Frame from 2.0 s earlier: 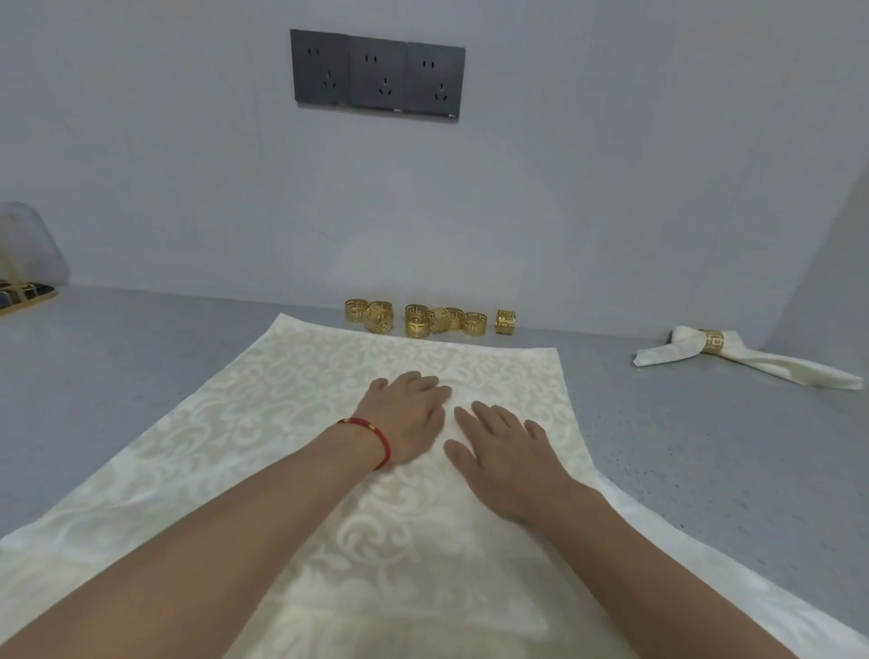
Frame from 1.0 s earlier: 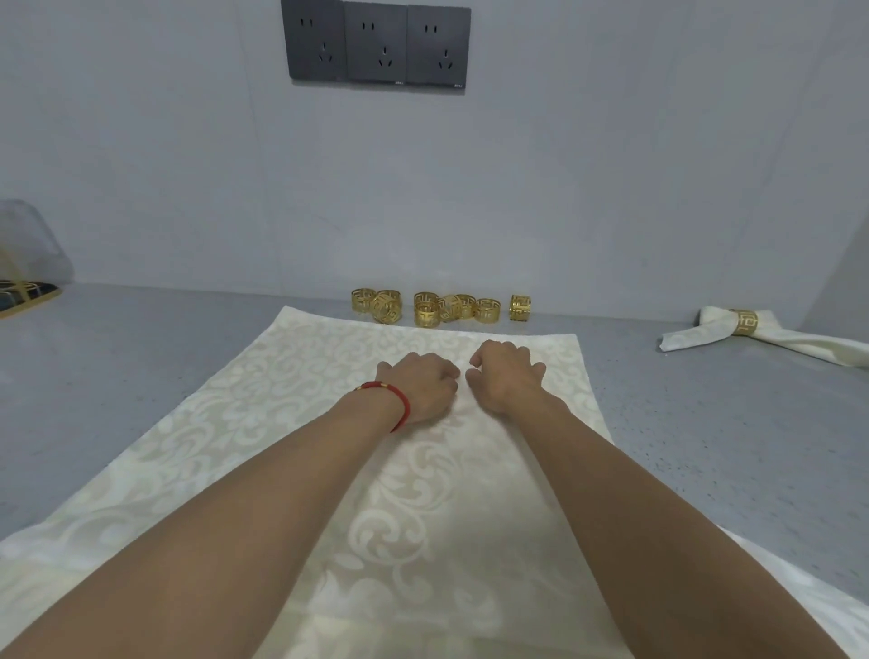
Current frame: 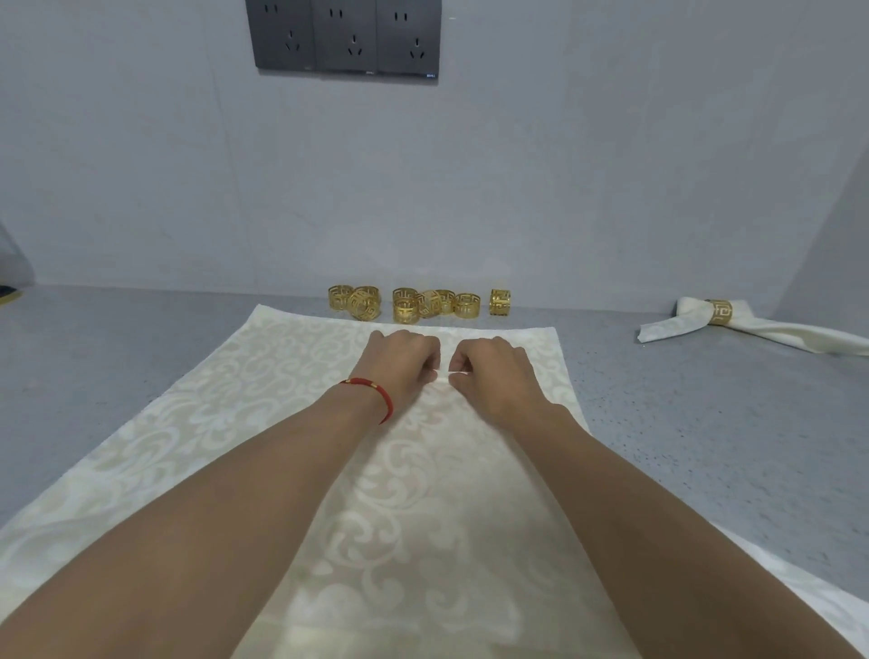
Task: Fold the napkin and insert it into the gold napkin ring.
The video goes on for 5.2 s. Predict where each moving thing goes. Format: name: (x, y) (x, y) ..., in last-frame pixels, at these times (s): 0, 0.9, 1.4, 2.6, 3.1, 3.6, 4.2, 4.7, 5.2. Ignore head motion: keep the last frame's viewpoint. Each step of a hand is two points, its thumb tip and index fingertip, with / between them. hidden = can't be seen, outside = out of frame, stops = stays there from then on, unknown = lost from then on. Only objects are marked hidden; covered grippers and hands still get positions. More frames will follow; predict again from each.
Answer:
cream patterned napkin: (432, 500) (423, 507) (431, 508) (432, 497) (436, 497) (435, 499) (440, 506) (441, 518) (443, 529)
left hand: (426, 366)/(431, 369) (412, 370)/(426, 376) (408, 385)/(417, 398) (398, 389)/(415, 391) (391, 396)/(405, 404) (379, 404)/(395, 404) (364, 426)/(390, 426) (362, 447)/(386, 439) (347, 458)/(378, 451)
right hand: (462, 372)/(456, 375) (485, 406)/(470, 395) (479, 390)/(474, 397) (493, 396)/(469, 388) (489, 399)/(484, 404) (497, 409)/(481, 403) (516, 422)/(500, 418) (535, 448)/(511, 450) (552, 477)/(525, 471)

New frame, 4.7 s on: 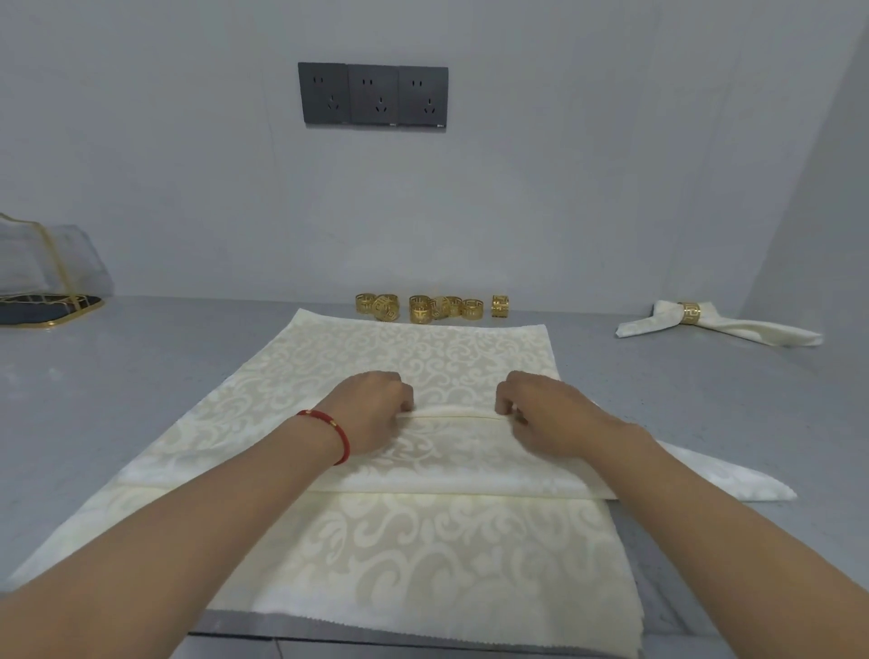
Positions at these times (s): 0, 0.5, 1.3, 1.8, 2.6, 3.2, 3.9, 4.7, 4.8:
cream patterned napkin: (451, 452) (453, 455) (453, 462) (451, 466) (454, 480) (447, 486) (456, 490) stops
left hand: (391, 406)/(409, 401) (381, 411)/(403, 408) (377, 424)/(391, 430) (368, 441)/(389, 442) (329, 484)/(370, 496) (327, 539)/(361, 515) (334, 528)/(396, 484) (398, 466)/(393, 474) (399, 470)/(390, 476)
right hand: (523, 408)/(505, 410) (536, 428)/(515, 422) (531, 425)/(519, 430) (545, 452)/(535, 449) (573, 485)/(541, 474) (575, 517)/(525, 467) (564, 498)/(532, 475) (529, 440)/(553, 413) (573, 447)/(587, 419)

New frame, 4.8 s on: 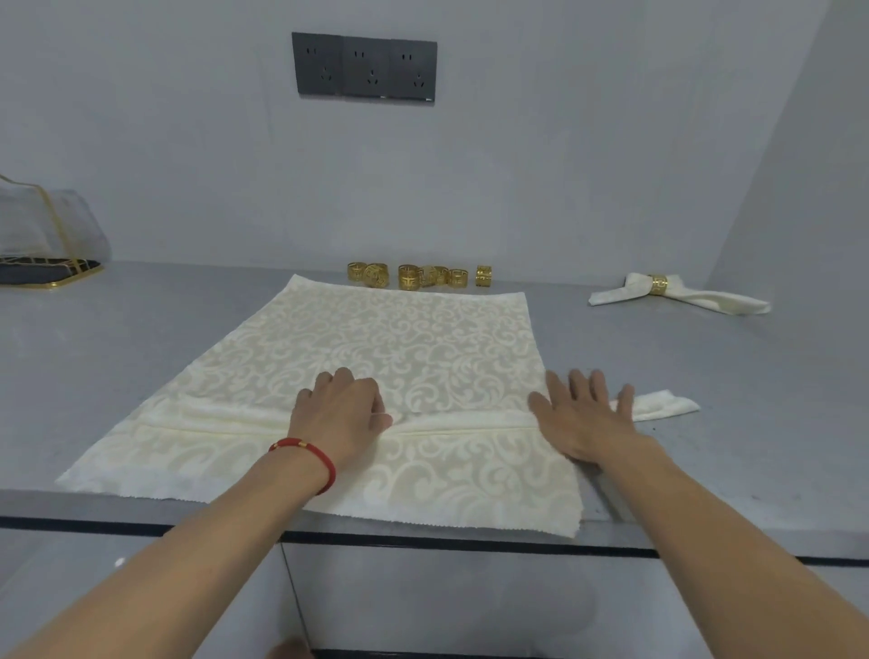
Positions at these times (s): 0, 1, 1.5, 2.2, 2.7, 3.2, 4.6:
cream patterned napkin: (441, 421) (386, 427) (480, 422) (481, 427) (486, 429) (452, 427) (411, 409)
right hand: (540, 391)/(555, 371) (397, 417)/(391, 378) (425, 396)/(403, 375) (494, 409)/(523, 407) (488, 404)/(493, 415) (474, 405)/(483, 410) (459, 398)/(442, 387)

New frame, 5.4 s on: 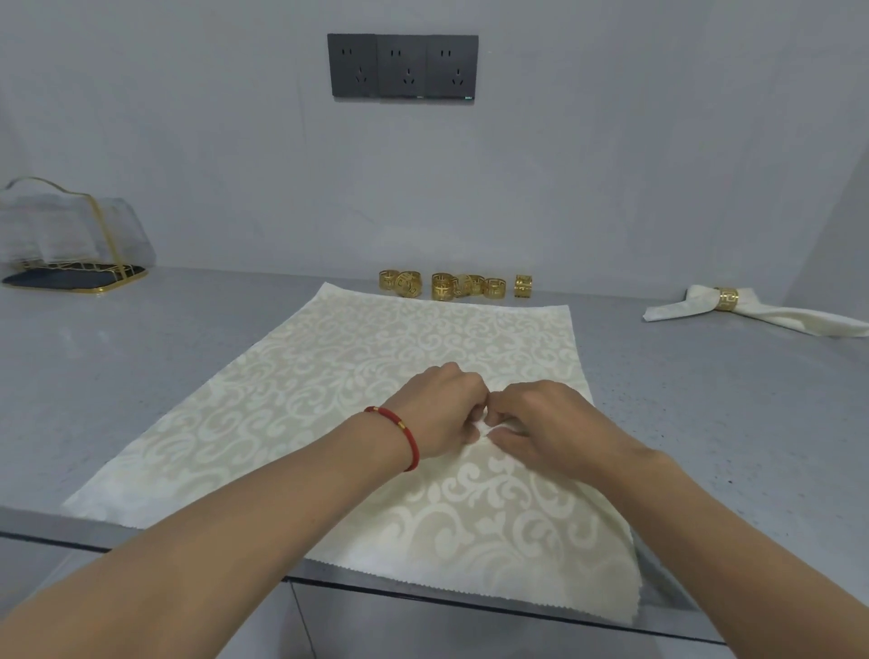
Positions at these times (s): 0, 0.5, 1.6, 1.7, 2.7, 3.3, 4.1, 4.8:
cream patterned napkin: (483, 427) (507, 414) (367, 309) (363, 306) (466, 322) (464, 347) (474, 337) (498, 349)
gold napkin ring: (407, 285) (407, 285) (401, 284) (402, 282) (541, 322) (499, 356) (491, 334) (511, 346)
left hand: (471, 425)/(469, 419) (483, 433)/(486, 407) (323, 323)/(322, 318) (319, 319)/(320, 313) (400, 344)/(404, 332) (414, 359)/(421, 352) (433, 340)/(440, 349) (453, 343)/(466, 354)
right hand: (497, 424)/(497, 426) (495, 425)/(490, 416) (406, 281)/(413, 278) (406, 288)/(414, 277) (542, 327)/(532, 318) (498, 370)/(502, 341) (512, 342)/(502, 355) (505, 348)/(505, 347)

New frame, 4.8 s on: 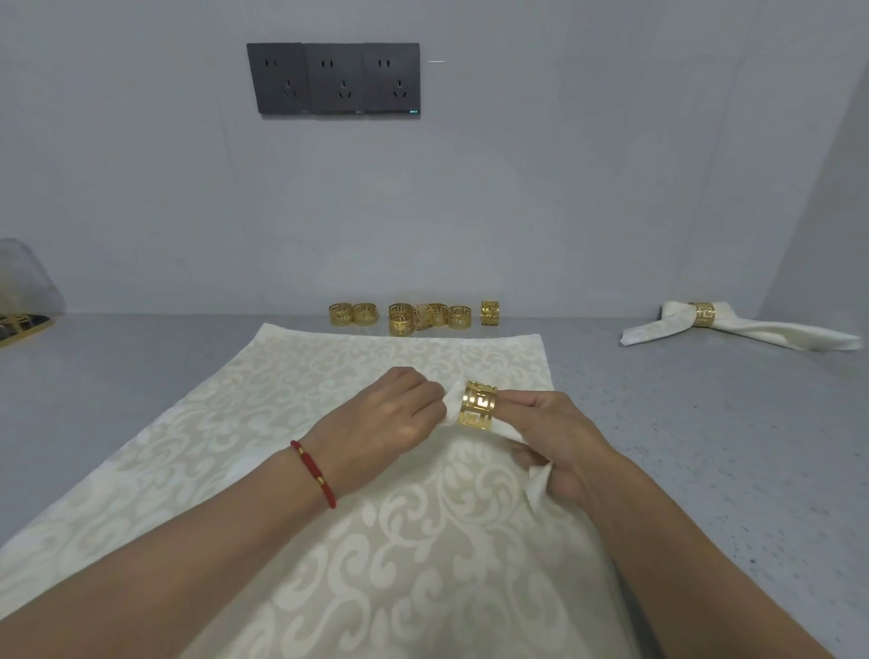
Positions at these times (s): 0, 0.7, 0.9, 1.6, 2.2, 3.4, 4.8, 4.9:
cream patterned napkin: (462, 406) (434, 429) (427, 414) (443, 373) (418, 389) (475, 394) (695, 324) (694, 322)
gold napkin ring: (477, 405) (465, 412) (451, 395) (419, 368) (424, 384) (509, 389) (712, 322) (713, 322)
left hand: (408, 402)/(423, 417) (479, 407)/(482, 401) (456, 385)/(457, 383) (430, 388)/(429, 344) (401, 378)/(418, 359) (466, 356)/(484, 388) (680, 313)/(667, 305) (664, 307)/(660, 298)
right hand: (469, 407)/(470, 403) (458, 405)/(462, 411) (465, 388)/(467, 386) (471, 342)/(464, 367) (460, 394)/(466, 322) (508, 398)/(522, 334) (745, 322)/(749, 313) (746, 325)/(756, 304)

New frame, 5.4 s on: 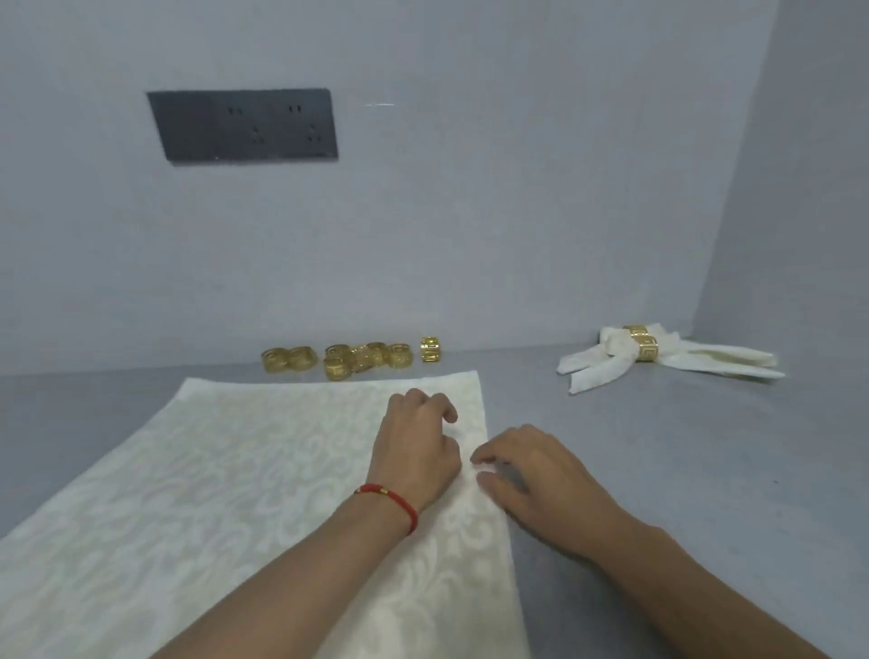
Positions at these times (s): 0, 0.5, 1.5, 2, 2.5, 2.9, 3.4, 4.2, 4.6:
cream patterned napkin: (292, 482) (323, 498) (415, 495) (394, 561) (367, 570) (356, 521) (345, 539) (349, 531) (346, 528)
left hand: (439, 434)/(454, 414) outside/(336, 624) (275, 643)/(335, 591) outside (282, 541)/(274, 544) (288, 427)/(279, 442) (332, 425)/(347, 404) (343, 431)/(355, 420) (342, 397)/(356, 402)
right hand: (480, 473)/(474, 459) (420, 488)/(440, 491) (599, 594)/(572, 606) outside (404, 501)/(447, 518) (398, 423)/(399, 414) (352, 450)/(361, 420) (374, 394)/(379, 396) (389, 401)/(371, 404)

